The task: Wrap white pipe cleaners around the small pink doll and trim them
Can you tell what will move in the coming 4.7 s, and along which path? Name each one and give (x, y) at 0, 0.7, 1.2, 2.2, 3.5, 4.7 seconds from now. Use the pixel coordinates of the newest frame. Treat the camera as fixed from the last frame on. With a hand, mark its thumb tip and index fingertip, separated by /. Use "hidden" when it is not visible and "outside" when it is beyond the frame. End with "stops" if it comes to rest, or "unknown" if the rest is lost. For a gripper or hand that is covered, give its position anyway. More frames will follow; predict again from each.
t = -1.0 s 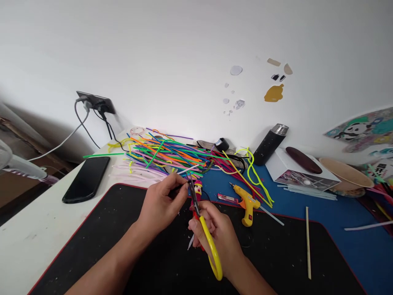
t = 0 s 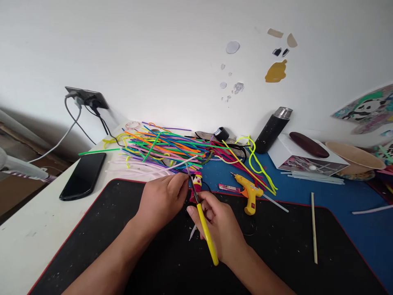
scissors with red and yellow handles: (198, 204) (198, 203) (199, 202) (199, 204) (216, 195) (214, 196)
left hand: (184, 178)/(185, 183) (183, 180)/(185, 182) (183, 181)/(185, 182) (184, 181)/(185, 184) (184, 177)/(185, 180) (182, 164)/(183, 163)
right hand: (186, 208)/(191, 204) (189, 208)/(192, 204) (189, 205)/(190, 203) (194, 208)/(194, 211) (205, 191)/(206, 198) (203, 194)/(205, 201)

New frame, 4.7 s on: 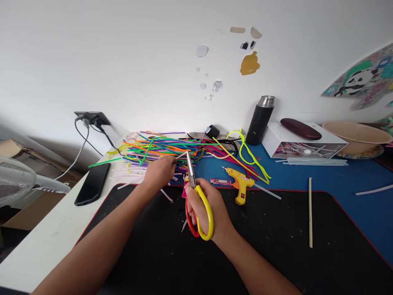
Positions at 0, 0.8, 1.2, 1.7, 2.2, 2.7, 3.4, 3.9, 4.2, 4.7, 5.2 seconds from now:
scissors with red and yellow handles: (195, 188) (191, 187) (198, 182) (190, 189) (209, 176) (203, 178) (201, 180) (190, 191) (186, 197) stops
left hand: (174, 164)/(177, 163) (176, 164)/(177, 167) (168, 154)/(166, 159) (168, 157)/(167, 163) (178, 195)/(178, 199) (175, 198)/(177, 202) (177, 207)/(179, 213) (170, 162)/(167, 167) (167, 162)/(165, 167) stops
right hand: (182, 186)/(188, 194) (186, 180)/(184, 192) (210, 174)/(184, 176) (190, 180)/(180, 187) (207, 165)/(200, 172) (201, 169)/(194, 176) (199, 171)/(191, 178) (179, 186)/(179, 192) (173, 192)/(178, 204) (168, 199)/(176, 204) (168, 199)/(177, 205)

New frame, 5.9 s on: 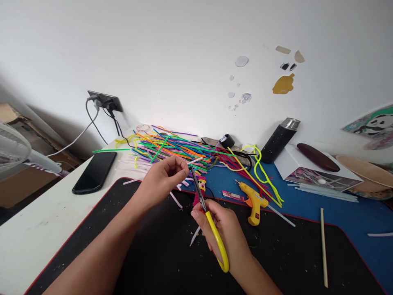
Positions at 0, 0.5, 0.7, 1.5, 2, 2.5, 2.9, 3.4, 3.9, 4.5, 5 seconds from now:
left hand: (190, 171)/(186, 174) (191, 166)/(186, 171) (192, 166)/(186, 169) (192, 167)/(186, 173) (192, 166)/(186, 174) (191, 164)/(184, 173) (187, 162)/(180, 171) (188, 164)/(183, 171) (187, 164)/(183, 171) stops
right hand: (189, 210)/(194, 217) (190, 209)/(194, 216) (190, 209)/(194, 216) (192, 206)/(194, 214) (190, 206)/(194, 215) (190, 206)/(193, 215) (192, 206)/(194, 210) (192, 207)/(192, 211) (193, 213)/(191, 207) (208, 222)/(192, 208) (205, 214)/(188, 208)

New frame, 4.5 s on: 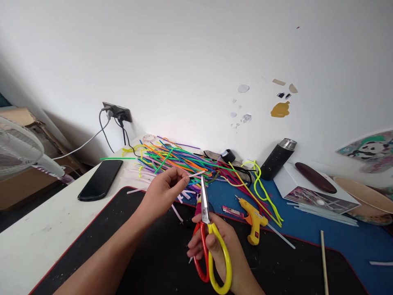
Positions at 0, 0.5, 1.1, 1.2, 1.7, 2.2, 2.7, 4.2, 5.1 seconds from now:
tiny black craft piece: (190, 178) (190, 178) (195, 184) (195, 184) (195, 185) (193, 178) (195, 182) stops
left hand: (191, 176)/(185, 184) (190, 176)/(185, 184) (193, 184)/(190, 189) (194, 184)/(190, 190) (195, 184)/(191, 190) (193, 178)/(189, 184) (194, 184)/(193, 185) (193, 185)/(192, 187) (198, 184)/(192, 187)
right hand: (210, 237)/(193, 222) (207, 229)/(190, 221) (198, 221)/(194, 234) (197, 221)/(194, 233) (195, 222)/(195, 235) (197, 220)/(196, 233) (196, 221)/(195, 234) (195, 223)/(193, 234) (204, 217)/(198, 223)

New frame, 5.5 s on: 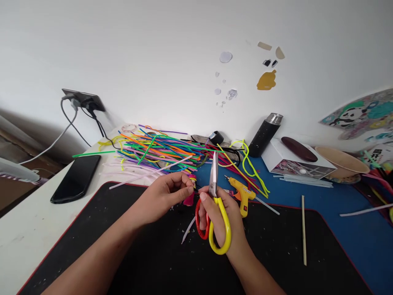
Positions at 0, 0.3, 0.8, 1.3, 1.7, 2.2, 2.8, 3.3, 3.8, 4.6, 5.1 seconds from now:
scissors with red and yellow handles: (213, 197) (212, 199) (213, 199) (211, 201) (211, 201) (211, 202) (211, 201) (210, 201) (211, 202) (196, 209) (190, 213)
tiny black craft piece: (195, 189) (198, 193) (197, 194) (197, 196) (196, 197) (196, 196) (196, 196) (196, 195) (197, 196) (179, 172) (175, 170)
left hand: (199, 188)/(191, 193) (201, 192)/(194, 196) (193, 195)/(193, 195) (193, 198)/(194, 201) (193, 197)/(194, 201) (190, 195)/(192, 198) (191, 195)/(193, 200) (190, 195)/(191, 199) (191, 197)/(194, 199) (174, 174)/(174, 178) (169, 171)/(169, 178)
right hand: (200, 190)/(199, 195) (195, 193)/(200, 197) (196, 194)/(201, 199) (193, 196)/(200, 199) (193, 198)/(199, 200) (193, 196)/(199, 199) (194, 196)/(199, 199) (193, 197)/(199, 199) (193, 195)/(200, 199) (187, 210)/(182, 210) (187, 231)/(177, 212)

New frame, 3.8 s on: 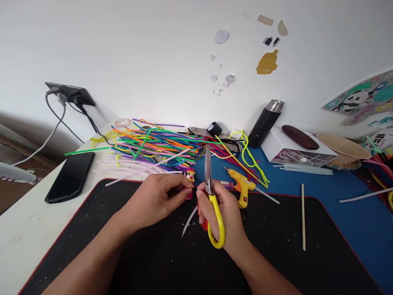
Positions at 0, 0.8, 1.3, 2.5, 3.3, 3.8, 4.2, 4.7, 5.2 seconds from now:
scissors with red and yellow handles: (209, 195) (194, 204) (188, 207) (195, 204) (232, 180) (239, 179) (237, 182) (221, 190) (208, 195)
pink patterned lighter: (226, 184) hidden hidden hidden hidden hidden hidden (174, 159) (169, 161)
tiny black craft piece: (195, 189) (176, 166) (171, 164) (179, 168) (231, 139) (241, 140) (238, 138) (215, 147) (198, 155)
left hand: (189, 191)/(192, 193) (170, 168)/(171, 173) (164, 165)/(165, 172) (174, 171)/(175, 174) (181, 167)/(182, 168) (212, 182)/(214, 184) (219, 177)/(218, 185) (179, 155)/(172, 159) (178, 159)/(180, 165)
right hand: (191, 189)/(198, 193) (184, 205)/(180, 204) (184, 227)/(175, 206) (180, 201)/(184, 210) (224, 170)/(217, 183) (234, 168)/(224, 181) (229, 172)/(220, 183) (212, 181)/(205, 192) (196, 189)/(196, 200)

